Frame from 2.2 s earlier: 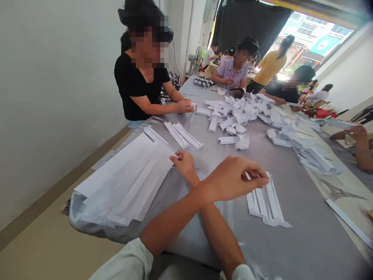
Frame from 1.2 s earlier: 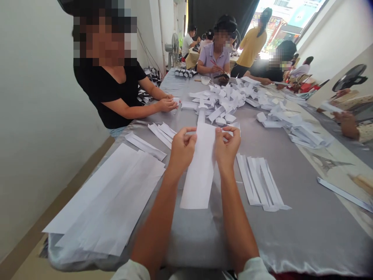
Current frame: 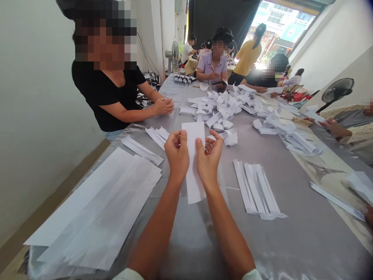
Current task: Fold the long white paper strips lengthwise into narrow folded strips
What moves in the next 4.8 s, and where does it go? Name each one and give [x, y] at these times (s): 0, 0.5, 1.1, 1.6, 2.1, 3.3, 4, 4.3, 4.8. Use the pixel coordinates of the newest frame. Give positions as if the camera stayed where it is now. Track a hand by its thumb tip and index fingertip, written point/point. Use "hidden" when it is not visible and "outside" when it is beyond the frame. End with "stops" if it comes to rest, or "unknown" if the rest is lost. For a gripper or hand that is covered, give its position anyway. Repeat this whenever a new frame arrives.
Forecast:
white paper strip: [194, 160] [193, 138] [188, 157] [175, 150] [185, 140] [173, 139] [195, 121] [193, 122] [200, 121]
left hand: [186, 130]/[189, 135] [184, 129]/[186, 135] [168, 126]/[176, 134] [140, 136]/[148, 137] [176, 130]/[178, 133] [173, 130]/[169, 127] [195, 140]/[190, 133] stops
right hand: [200, 139]/[208, 132] [200, 140]/[197, 140] [186, 156]/[188, 168] [197, 161]/[199, 159] [199, 152]/[194, 150] [182, 172]/[178, 172] [188, 153]/[191, 146] [190, 151]/[191, 135] [190, 152]/[192, 137]

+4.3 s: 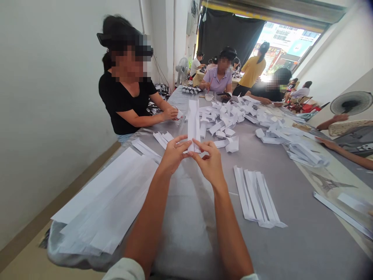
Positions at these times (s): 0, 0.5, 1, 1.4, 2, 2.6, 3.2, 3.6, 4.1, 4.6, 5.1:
white paper strip: [194, 127] [200, 127] [199, 130] [205, 127] [213, 155] [211, 150] [194, 151] [179, 151] [157, 154] [159, 156] [159, 156]
bunch of long white paper strips: [112, 204] [112, 204] [112, 204] [112, 204] [112, 204] [112, 204] [112, 204] [112, 204] [112, 204] [106, 211] [125, 203]
left hand: [193, 141]/[190, 136] [195, 142]/[191, 137] [196, 152]/[196, 148] [196, 155]/[191, 141] [194, 178]/[192, 172] [188, 150]/[186, 148] [168, 138]/[168, 141] [143, 134]/[143, 130] [125, 139]/[127, 130] [136, 153]/[138, 145] [130, 190]/[111, 177]
right hand: [190, 152]/[192, 138] [190, 152]/[192, 140] [195, 150]/[196, 141] [197, 147]/[198, 148] [214, 143]/[210, 152] [241, 141]/[238, 147] [216, 153]/[219, 155] [196, 157]/[201, 157] [167, 156]/[172, 153] [150, 190]/[158, 178] [145, 203]/[152, 184]

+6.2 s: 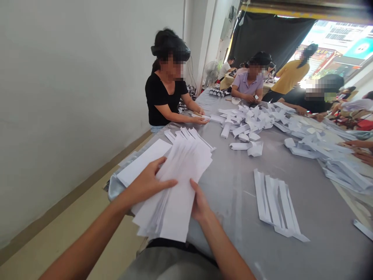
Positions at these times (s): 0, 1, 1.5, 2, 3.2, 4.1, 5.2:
bunch of long white paper strips: [175, 187] [191, 199] [197, 200] hidden [203, 197] [207, 191] hidden
neat stack of long white paper strips: [143, 162] [145, 163] [150, 163] stops
left hand: [176, 179]/[171, 157] [145, 155]/[142, 150] [154, 167]/[146, 151] [157, 163]/[150, 151] [174, 145]/[173, 143] [186, 151]/[186, 151] unknown
right hand: [188, 179]/[180, 178] [203, 188]/[200, 188] [207, 189]/[205, 189] unknown

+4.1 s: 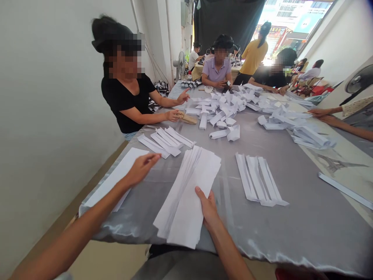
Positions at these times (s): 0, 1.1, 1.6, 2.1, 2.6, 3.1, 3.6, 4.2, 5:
bunch of long white paper strips: [188, 196] hidden [199, 176] [197, 177] [197, 174] [193, 177] [197, 177] [192, 177] [201, 181]

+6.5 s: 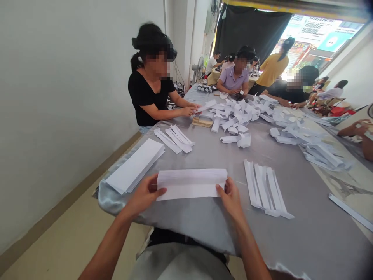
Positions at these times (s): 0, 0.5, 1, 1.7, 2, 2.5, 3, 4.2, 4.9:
bunch of long white paper strips: [192, 184] [133, 142] [132, 150] [131, 156] [131, 158] [132, 160] [133, 161] [128, 163] [128, 163]
white paper strip: hidden hidden hidden hidden hidden hidden hidden [149, 146] [214, 149]
left hand: [168, 189]/[167, 177] [125, 173]/[119, 163] [124, 174]/[116, 167] [123, 177]/[118, 172] [123, 179]/[118, 174] [124, 177]/[114, 172] [124, 181]/[113, 175] [157, 174]/[161, 166] [203, 134]/[203, 132]
right hand: [216, 183]/[219, 175] [187, 175]/[189, 168] [185, 186]/[185, 177] [190, 184]/[190, 177] [192, 183]/[192, 175] [196, 181]/[197, 173] [197, 180]/[197, 174] [185, 164]/[183, 162] [217, 141]/[207, 142]

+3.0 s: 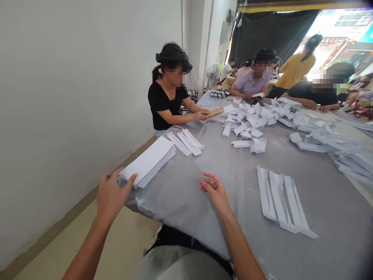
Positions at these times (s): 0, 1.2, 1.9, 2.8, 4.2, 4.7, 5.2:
white paper strip: hidden [161, 146] [222, 152] [217, 151] [220, 153] stops
left hand: [138, 175]/[130, 169] [166, 171]/[170, 165] [212, 137]/[212, 135] unknown
right hand: [202, 181]/[204, 175] [191, 163]/[191, 162] [226, 143]/[216, 145] [221, 142]/[220, 150] stops

